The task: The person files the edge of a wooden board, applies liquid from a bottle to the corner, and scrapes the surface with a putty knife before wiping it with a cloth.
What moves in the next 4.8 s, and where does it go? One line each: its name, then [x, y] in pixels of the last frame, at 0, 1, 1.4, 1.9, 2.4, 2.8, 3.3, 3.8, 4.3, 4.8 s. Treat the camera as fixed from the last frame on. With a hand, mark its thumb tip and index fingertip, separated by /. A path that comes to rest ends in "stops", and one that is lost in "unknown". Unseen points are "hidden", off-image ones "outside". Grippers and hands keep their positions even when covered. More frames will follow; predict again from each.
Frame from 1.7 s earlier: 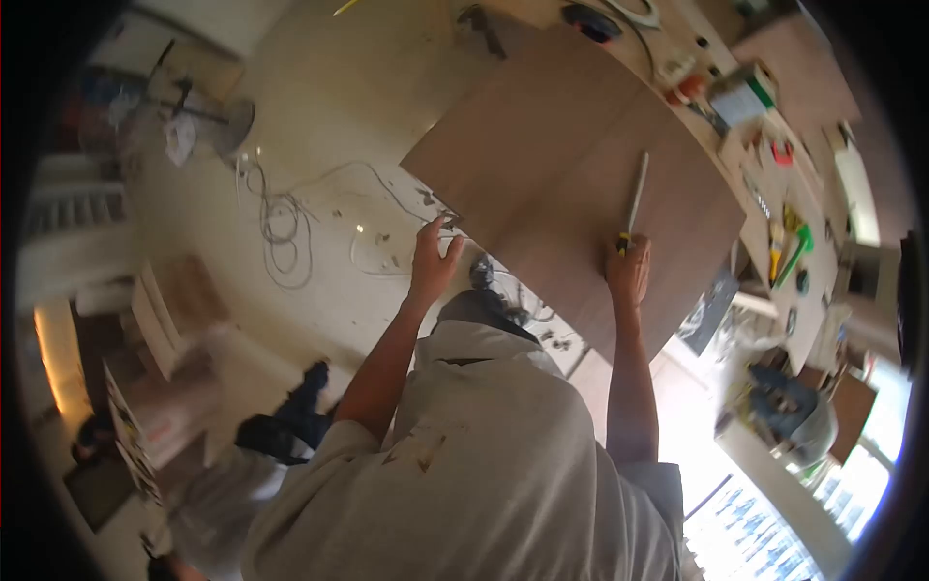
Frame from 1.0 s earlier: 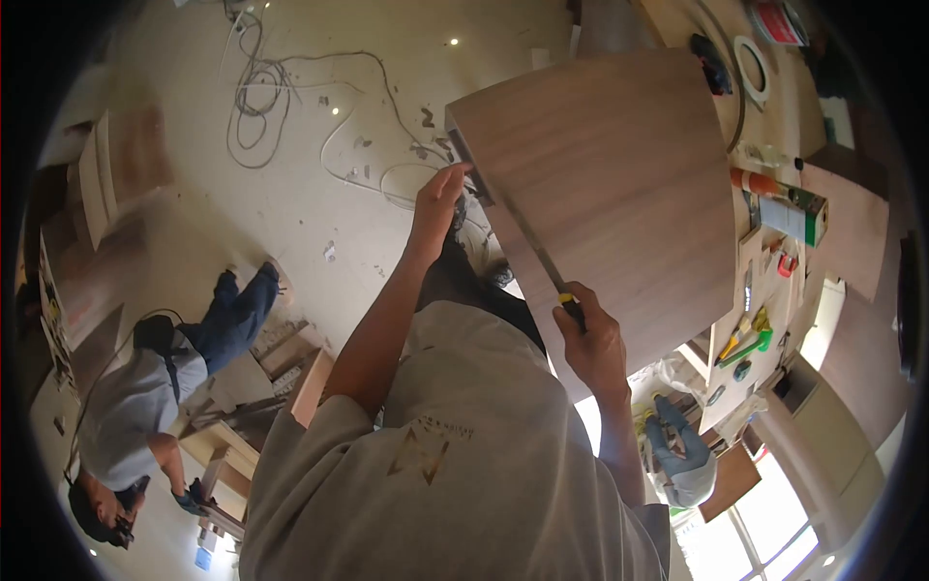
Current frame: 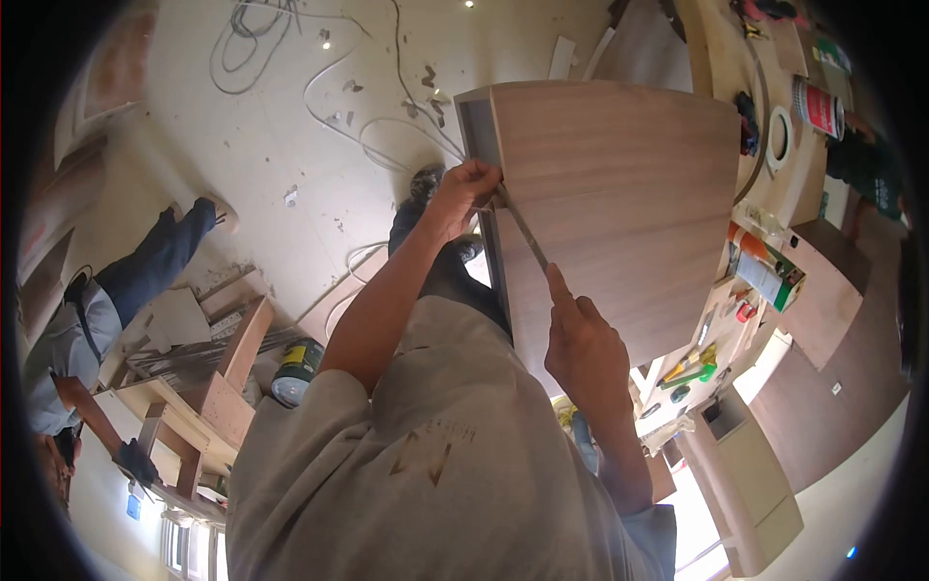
metal file with black and yellow handle: [533, 244] [538, 238] [529, 228] [515, 230] [526, 239] [534, 207] [526, 209] [515, 231] [526, 235] [525, 244]
left hand: [497, 170]/[497, 175] [495, 168]/[497, 172] [489, 165]/[491, 169] [483, 173]/[485, 178] [488, 180]/[489, 184] [483, 137]/[486, 146] [482, 142]/[485, 147] [484, 171]/[483, 177] [487, 175]/[487, 181] [487, 178]/[488, 183]
right hand: [559, 319]/[554, 269] [558, 297]/[553, 258] [544, 284]/[537, 241] [540, 286]/[532, 248] [538, 295]/[532, 256] [547, 259]/[538, 224] [539, 257]/[535, 222] [534, 285]/[528, 248] [543, 291]/[538, 260] [543, 296]/[539, 261]

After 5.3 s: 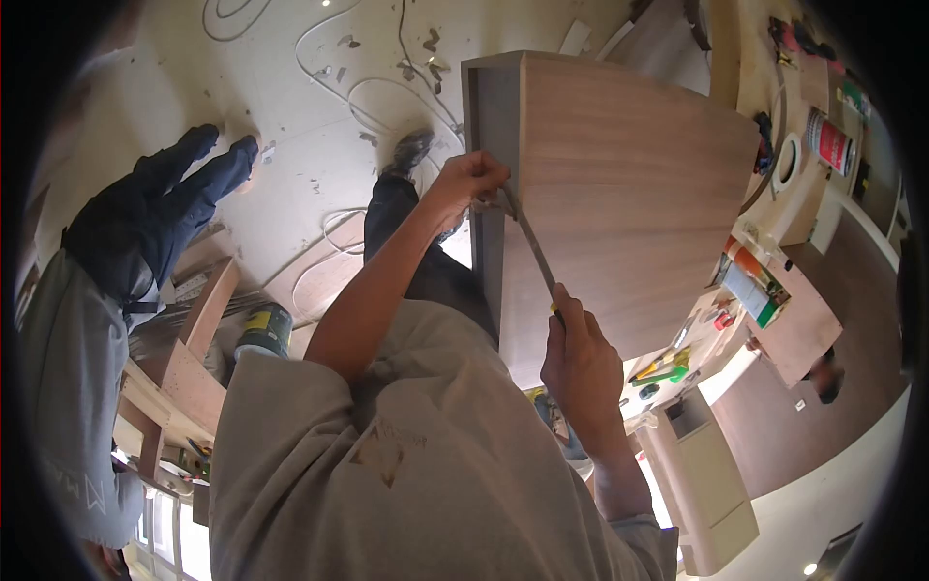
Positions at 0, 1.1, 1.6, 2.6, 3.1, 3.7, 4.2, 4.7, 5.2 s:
metal file with black and yellow handle: [537, 254] [542, 246] [520, 249] [525, 252] [541, 227] [529, 217] [526, 228] [529, 232] [526, 236]
left hand: [506, 175]/[502, 178] [503, 164]/[502, 169] [492, 177]/[489, 184] [491, 179]/[491, 184] [501, 146]/[499, 153] [491, 140]/[491, 147] [492, 149]/[492, 154] [494, 155]/[490, 158] [495, 157]/[494, 162]
right hand: [556, 323]/[562, 288] [559, 309]/[561, 281] [537, 313]/[536, 277] [539, 307]/[540, 278] [555, 288]/[557, 257] [543, 286]/[541, 248] [540, 291]/[541, 257] [543, 295]/[545, 264] [534, 299]/[541, 272]

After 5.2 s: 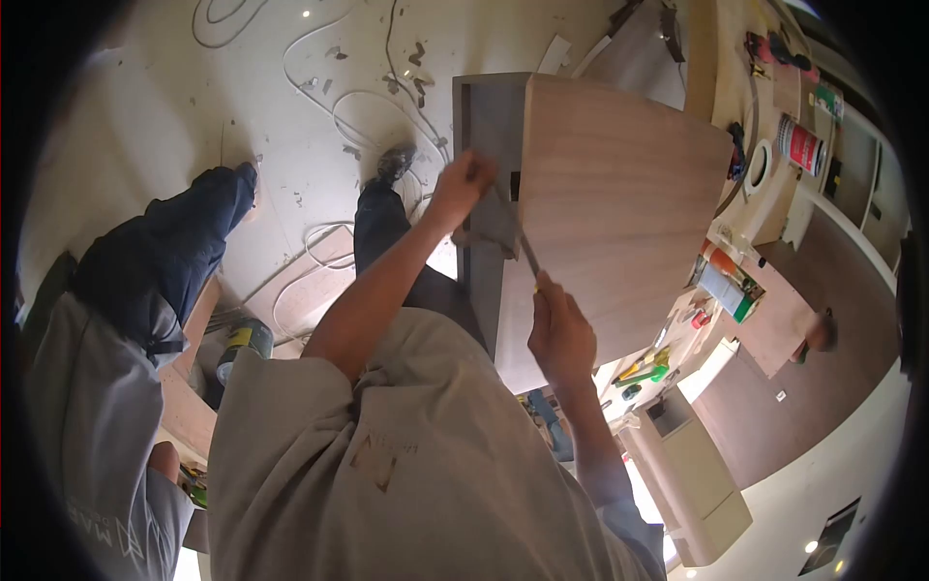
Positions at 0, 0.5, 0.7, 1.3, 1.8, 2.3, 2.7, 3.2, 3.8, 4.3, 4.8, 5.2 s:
metal file with black and yellow handle: [525, 244] [527, 250] [517, 252] [517, 242] [519, 220] [537, 193] [518, 220] [536, 294] [518, 286] [535, 286] [524, 287] [525, 284]
left hand: [493, 171]/[491, 175] [495, 178]/[492, 181] [485, 182]/[484, 183] [484, 168]/[481, 174] [486, 142]/[482, 151] [501, 109]/[498, 118] [483, 144]/[479, 151] [502, 217]/[498, 223] [490, 213]/[486, 220] [501, 201]/[499, 206] [494, 213]/[490, 219] [489, 205]/[488, 213]
right hand: [538, 301]/[543, 276] [542, 306]/[545, 282] [537, 300]/[536, 279] [537, 285]/[538, 267] [535, 263]/[540, 242] [552, 248]/[556, 228] [536, 260]/[540, 239] [556, 353]/[559, 329] [535, 331]/[536, 306] [551, 338]/[551, 318] [540, 341]/[541, 316] [541, 337]/[541, 310]

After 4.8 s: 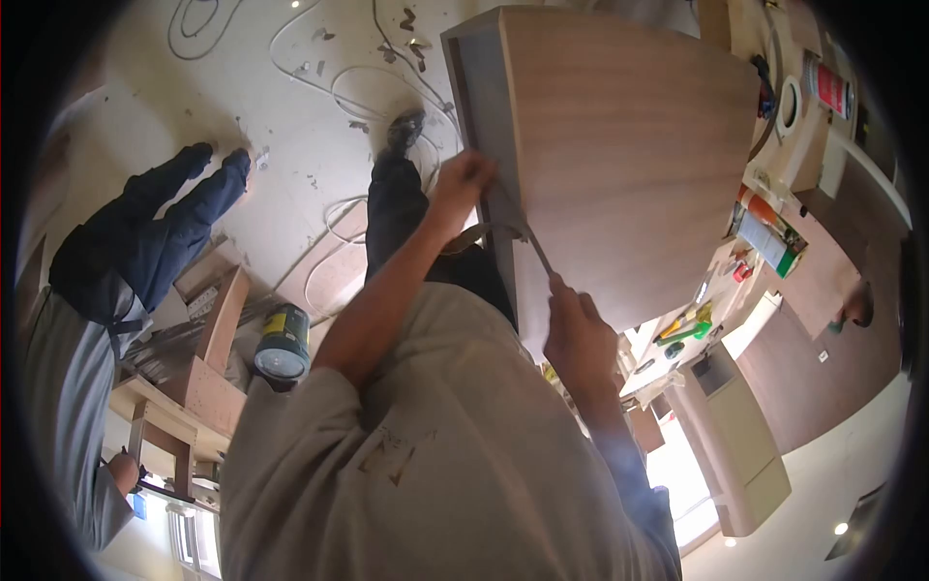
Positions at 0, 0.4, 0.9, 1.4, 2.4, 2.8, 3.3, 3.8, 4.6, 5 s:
metal file with black and yellow handle: [537, 247] [538, 243] [539, 238] [526, 233] [526, 252] [527, 256] [539, 254] [528, 250] [563, 333] [549, 303]
left hand: [497, 167]/[495, 175] [491, 159]/[492, 168] [492, 154]/[491, 161] [486, 153]/[485, 157] [484, 177]/[484, 185] [490, 183]/[490, 184] [497, 175]/[496, 180] [483, 169]/[481, 175] [504, 212]/[499, 209] [522, 220]/[523, 228]
right hand: [558, 308]/[557, 280] [559, 304]/[556, 273] [556, 297]/[555, 272] [542, 286]/[542, 265] [541, 294]/[540, 278] [547, 312]/[545, 291] [555, 311]/[552, 287] [545, 302]/[542, 282] [574, 354]/[582, 337] [565, 362]/[571, 337]

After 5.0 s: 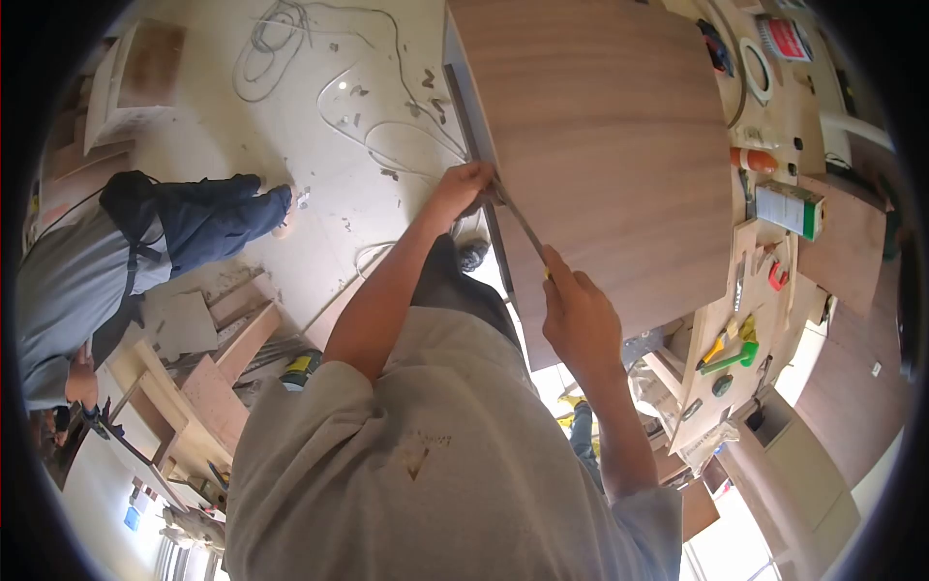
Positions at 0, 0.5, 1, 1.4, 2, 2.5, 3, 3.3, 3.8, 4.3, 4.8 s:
metal file with black and yellow handle: [528, 232] [511, 232] [516, 208] [513, 226] [513, 191] [509, 218] [520, 224] [523, 229] [511, 230] [526, 248] [515, 262]
left hand: [494, 163]/[501, 179] [482, 172]/[489, 188] [478, 152]/[490, 175] [480, 166]/[491, 184] [483, 160]/[485, 155] [483, 181]/[486, 178] [487, 182]/[494, 182] [495, 211]/[495, 198] [488, 196]/[488, 184] [492, 209]/[496, 216] [489, 220]/[496, 226]
right hand: [551, 286]/[550, 248] [520, 265]/[521, 232] [529, 247]/[525, 212] [522, 261]/[520, 232] [519, 222]/[516, 195] [515, 246]/[513, 220] [528, 255]/[526, 229] [524, 254]/[522, 229] [518, 251]/[517, 232] [533, 276]/[532, 252] [519, 281]/[518, 265]

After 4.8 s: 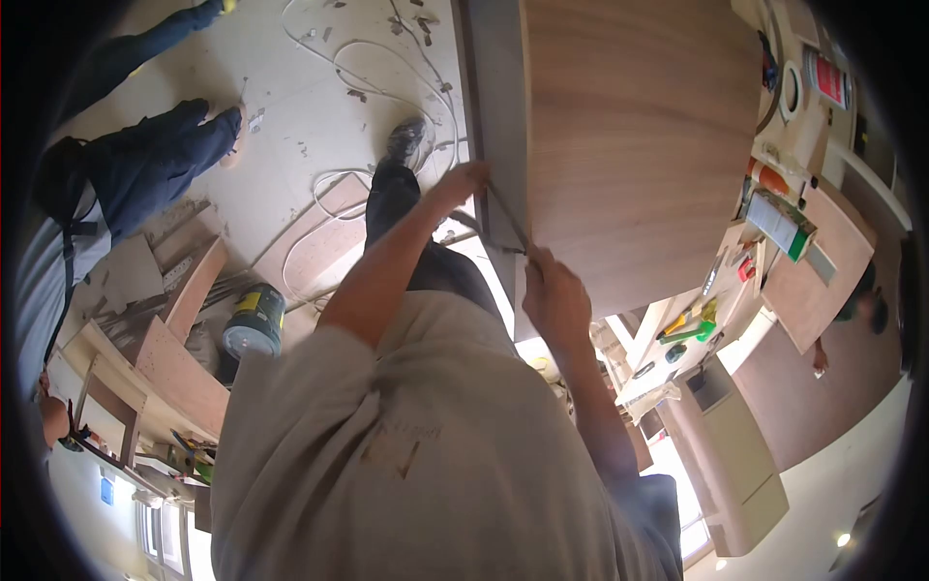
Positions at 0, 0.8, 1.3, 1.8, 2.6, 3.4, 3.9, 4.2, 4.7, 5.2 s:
metal file with black and yellow handle: [520, 235] [543, 244] [536, 239] [539, 250] [532, 275] [539, 275] [536, 265] [538, 265] [536, 158] [540, 252]
left hand: [490, 176]/[494, 182] [500, 159]/[508, 179] [499, 172]/[501, 175] [502, 174]/[505, 173] [496, 203]/[503, 214] [500, 192]/[504, 203] [502, 190]/[505, 203] [506, 202]/[508, 194] [495, 93]/[495, 87] [513, 171]/[511, 178]
right hand: [532, 269]/[533, 250] [560, 292]/[559, 269] [549, 290]/[550, 273] [548, 301]/[550, 282] [541, 328]/[544, 312] [549, 322]/[548, 306] [544, 311]/[548, 300] [548, 316]/[550, 302] [547, 208]/[550, 197] [550, 309]/[553, 294]

